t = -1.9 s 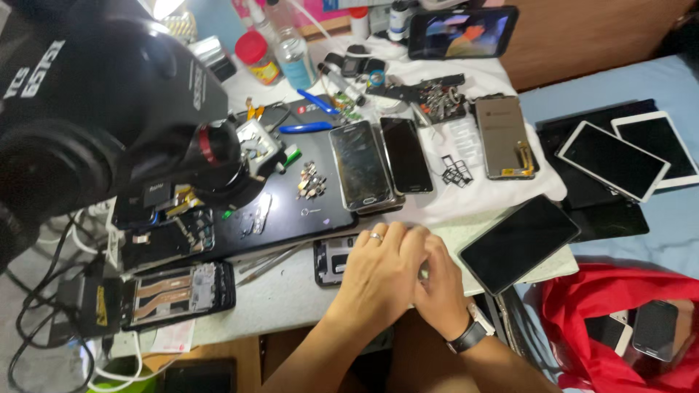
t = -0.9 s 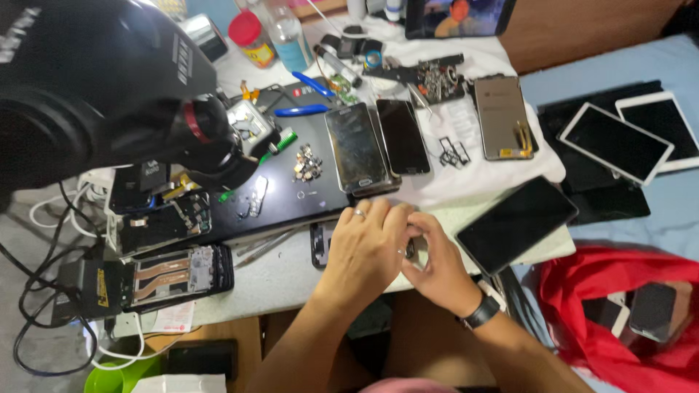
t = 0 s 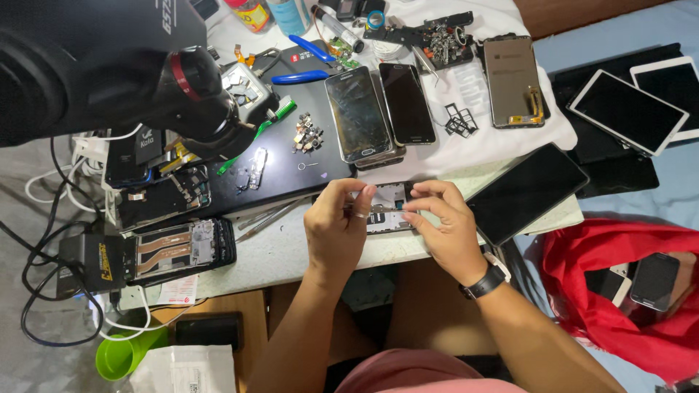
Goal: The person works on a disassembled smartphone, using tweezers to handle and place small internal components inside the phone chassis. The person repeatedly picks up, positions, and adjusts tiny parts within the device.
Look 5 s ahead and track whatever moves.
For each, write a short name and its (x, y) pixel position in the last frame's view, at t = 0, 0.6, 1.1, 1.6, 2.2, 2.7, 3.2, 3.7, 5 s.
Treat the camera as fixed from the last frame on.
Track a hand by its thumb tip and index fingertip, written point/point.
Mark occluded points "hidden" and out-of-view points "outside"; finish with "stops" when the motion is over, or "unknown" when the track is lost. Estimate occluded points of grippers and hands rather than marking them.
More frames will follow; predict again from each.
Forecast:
metal tweezers: (369, 214) (370, 220) (299, 231) (322, 221) (360, 212) hidden hidden hidden hidden
left hand: (372, 187)/(361, 188) (367, 199)/(362, 203) (275, 218)/(279, 221) (321, 215)/(310, 209) (356, 206)/(351, 199) (361, 209)/(366, 196) (379, 208)/(387, 195) (381, 193)/(380, 186) (378, 198)/(374, 191)
right hand: (406, 217)/(406, 206) (407, 216)/(401, 198) (406, 232)/(400, 211) (387, 231)/(388, 200) (380, 227)/(382, 195) (382, 226)/(384, 199) (381, 221)/(389, 209) (383, 209)/(380, 197) (382, 215)/(380, 199)

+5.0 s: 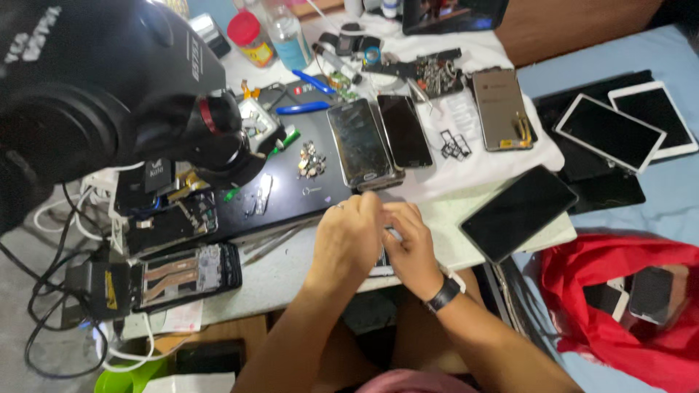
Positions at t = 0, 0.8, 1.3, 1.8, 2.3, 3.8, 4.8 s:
left hand: (378, 218)/(374, 211) (384, 220)/(386, 207) (393, 212)/(380, 210) (389, 215)/(382, 205) (382, 214)/(371, 210) (364, 215)/(353, 213) (386, 211)/(381, 200)
right hand: (382, 234)/(380, 218) (380, 229)/(384, 214) (374, 236)/(391, 202) (377, 240)/(389, 205) (402, 246)/(403, 203) (400, 212)/(387, 208) (397, 230)/(393, 209)

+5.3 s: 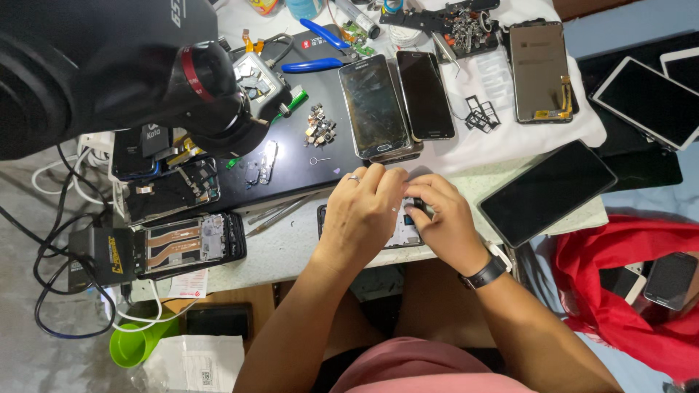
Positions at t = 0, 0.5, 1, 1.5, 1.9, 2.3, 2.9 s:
left hand: (398, 187)/(401, 176) (396, 206)/(403, 200) (405, 193)/(400, 188) (412, 199)/(411, 189) (401, 195)/(401, 187) (411, 202)/(407, 193) (405, 201)/(407, 192)
right hand: (408, 209)/(404, 191) (393, 206)/(405, 192) stops

